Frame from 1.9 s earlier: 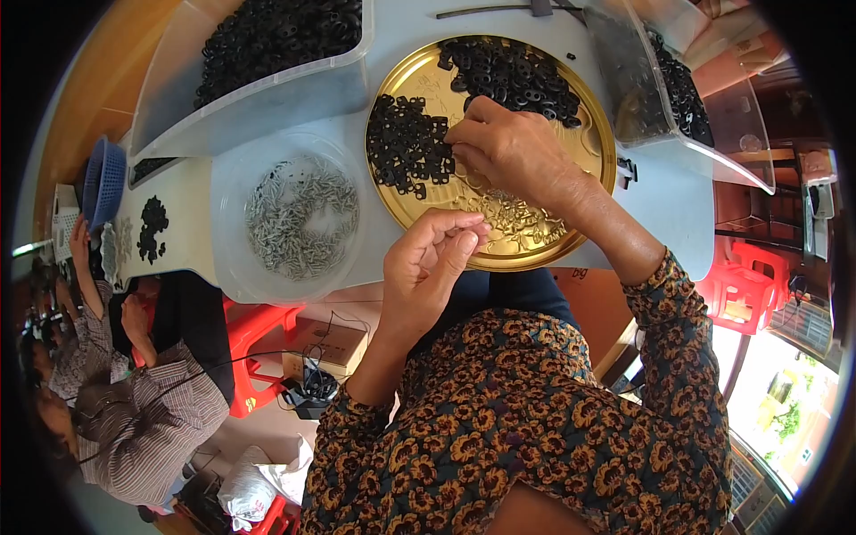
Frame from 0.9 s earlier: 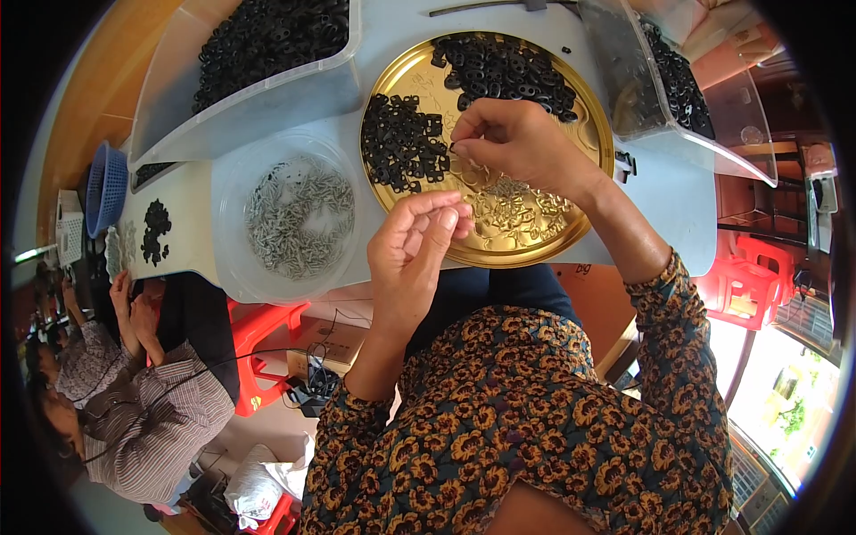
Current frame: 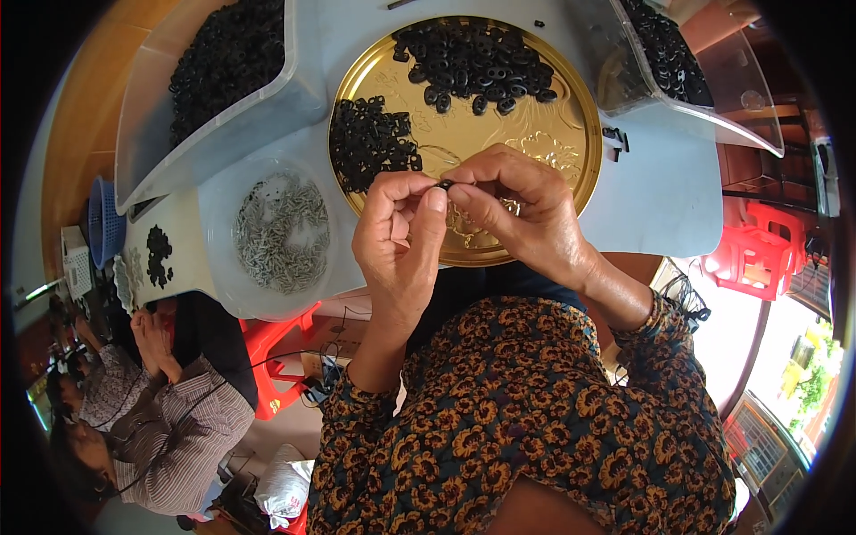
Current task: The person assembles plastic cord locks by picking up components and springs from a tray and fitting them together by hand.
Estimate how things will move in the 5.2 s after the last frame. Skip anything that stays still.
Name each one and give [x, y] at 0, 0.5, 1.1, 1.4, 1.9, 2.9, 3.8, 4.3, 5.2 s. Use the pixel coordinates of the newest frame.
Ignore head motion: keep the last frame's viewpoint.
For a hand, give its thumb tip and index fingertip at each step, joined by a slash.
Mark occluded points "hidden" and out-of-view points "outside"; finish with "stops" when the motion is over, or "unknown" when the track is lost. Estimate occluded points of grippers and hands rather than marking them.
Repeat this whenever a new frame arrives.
black cord lock plunger: [444, 185] [440, 230] [428, 227] [423, 225] [435, 195] [441, 194] [451, 194] [448, 193] [455, 190]
left hand: [433, 196]/[428, 181] [433, 243]/[432, 225] [421, 237]/[419, 215] [423, 233]/[418, 214] [432, 198]/[431, 185] [439, 203]/[434, 184] [445, 202]/[444, 184] [443, 200]/[444, 184] [453, 200]/[450, 191]
right hand: [457, 195]/[456, 176] [476, 205]/[476, 195] [465, 171]/[458, 160] [464, 155]/[454, 142] [488, 155]/[476, 143] [462, 181]/[453, 161] [469, 185]/[461, 163] [460, 192]/[451, 163] [471, 191]/[462, 166]

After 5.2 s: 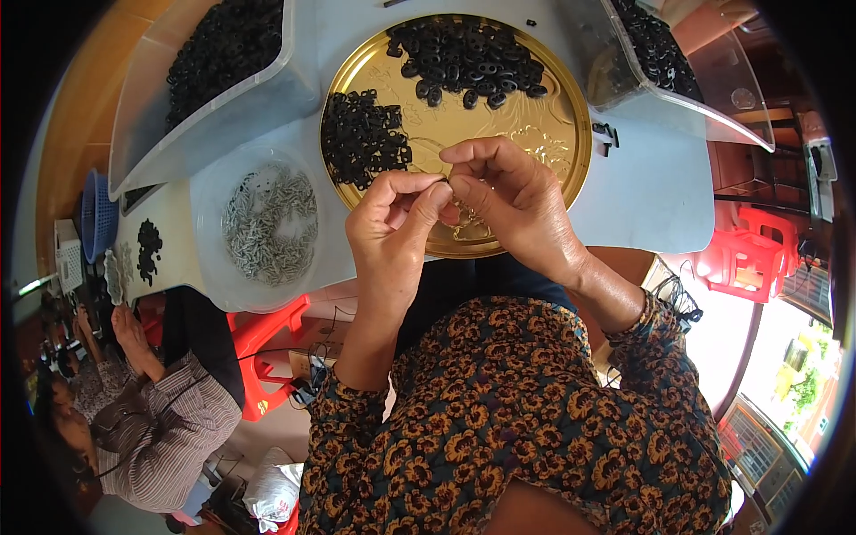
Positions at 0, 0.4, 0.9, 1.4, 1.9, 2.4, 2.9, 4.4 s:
black cord lock plunger: [444, 181] [426, 183] [419, 188] [411, 173] [417, 185] [410, 175] [418, 183] [425, 167]
black oval cord lock housing: [469, 100] [469, 100] [454, 118] [448, 123] [437, 144] [443, 155] [442, 155] [449, 150]
left hand: [442, 190]/[439, 182] [422, 190]/[424, 176] [414, 194]/[414, 181] [409, 179]/[406, 162] [410, 194]/[410, 170] [406, 181]/[402, 162] [420, 192]/[408, 173] [419, 177]/[410, 162]
right hand: [460, 182]/[451, 157] [494, 106]/[487, 95] [474, 122]/[463, 108] [460, 129]/[451, 112] [464, 140]/[434, 126] [455, 162]/[457, 143] [453, 167]/[448, 142] [472, 159]/[461, 144]

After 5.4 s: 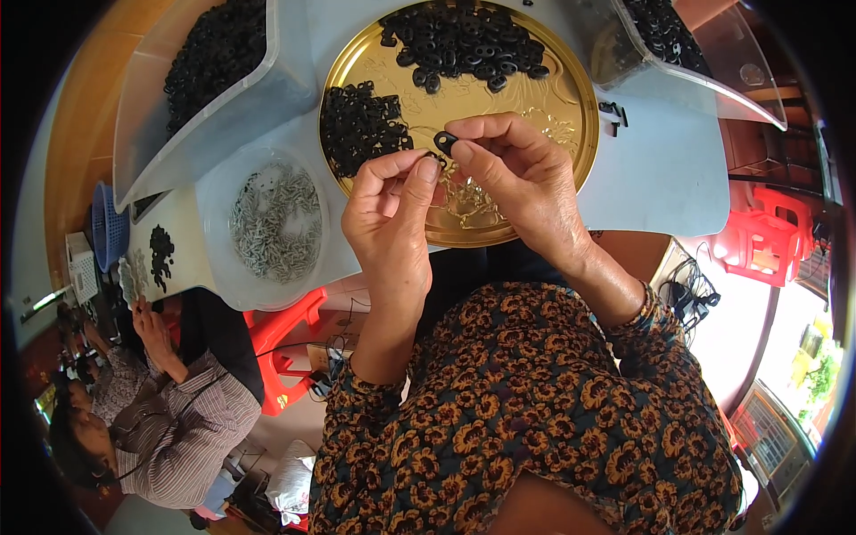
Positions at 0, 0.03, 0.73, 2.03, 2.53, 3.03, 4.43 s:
black cord lock plunger: [435, 158] [435, 158] [432, 158] [431, 194] hidden hidden hidden
black oval cord lock housing: [445, 142] [445, 142] [439, 148] [431, 184] [421, 181] [422, 193] hidden
left hand: [428, 164]/[421, 152] [428, 164]/[420, 152] [425, 164]/[421, 151] [449, 204]/[449, 160] [421, 194]/[436, 165] [397, 210]/[432, 165] [432, 223]/[439, 199]
right hand: [466, 149]/[456, 130] [466, 149]/[456, 131] [458, 151]/[448, 138] [459, 173]/[441, 127] [451, 176]/[437, 130] [460, 192]/[445, 126] [479, 88]/[475, 77]

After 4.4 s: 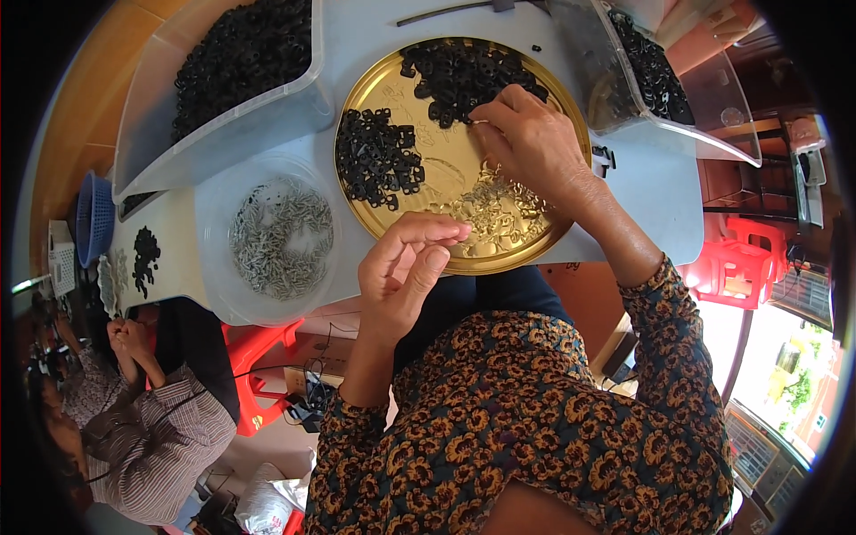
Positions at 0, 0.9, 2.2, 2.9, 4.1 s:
black cord lock plunger: hidden [436, 176] [473, 224] [460, 262] [421, 248]
left hand: [444, 249]/[453, 228] [455, 257]/[465, 239] [460, 236]/[455, 214] [459, 272]/[460, 253] [420, 257]/[419, 233]
right hand: [488, 126]/[484, 116] [454, 172]/[462, 166] [486, 240]/[489, 219] [508, 240]/[508, 226] [489, 203]/[489, 192]

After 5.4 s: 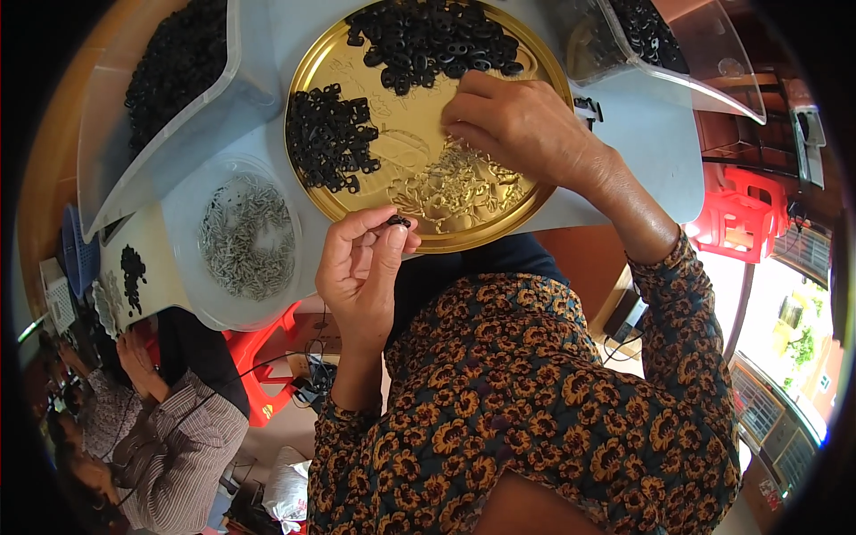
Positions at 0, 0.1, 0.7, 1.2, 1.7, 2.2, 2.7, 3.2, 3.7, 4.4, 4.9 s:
black cord lock plunger: [399, 221] [401, 220] [394, 219] [403, 200] [409, 190] [408, 171] [409, 166] [412, 166] [415, 169] [419, 175] [418, 175]
left hand: [398, 234]/[387, 208] [399, 232]/[388, 206] [392, 231]/[381, 206] [401, 212]/[392, 191] [407, 201]/[396, 182] [403, 182]/[398, 165] [407, 178]/[400, 162] [411, 177]/[402, 164] [411, 178]/[405, 163] [415, 183]/[412, 169] [415, 182]/[412, 168]
right hand: [461, 127]/[465, 118] [436, 131]/[437, 118] [414, 119]/[411, 110] [431, 123]/[426, 115] [423, 128]/[416, 118] [428, 138]/[404, 113] [430, 143]/[406, 109] [433, 143]/[411, 111] [446, 147]/[414, 122] [455, 163]/[407, 138] [435, 160]/[410, 156]

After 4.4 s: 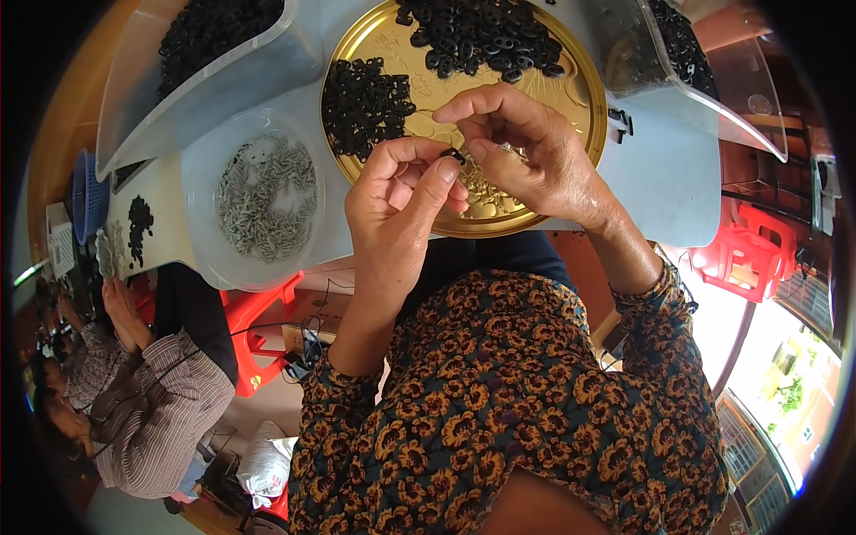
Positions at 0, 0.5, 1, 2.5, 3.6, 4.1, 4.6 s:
black cord lock plunger: [453, 155] [452, 156] [444, 152] [435, 148] [437, 148] [434, 144] [447, 154]
left hand: [449, 162]/[447, 148] [448, 161]/[447, 148] [441, 160]/[439, 148] [431, 154]/[431, 142] [435, 155]/[433, 142] [428, 152]/[427, 139] [442, 161]/[440, 149]
right hand: [490, 149]/[447, 116] [471, 143]/[447, 135] [461, 146]/[450, 138] [471, 142]/[458, 117] [454, 151]/[437, 116] [465, 146]/[454, 118] [467, 156]/[459, 138]

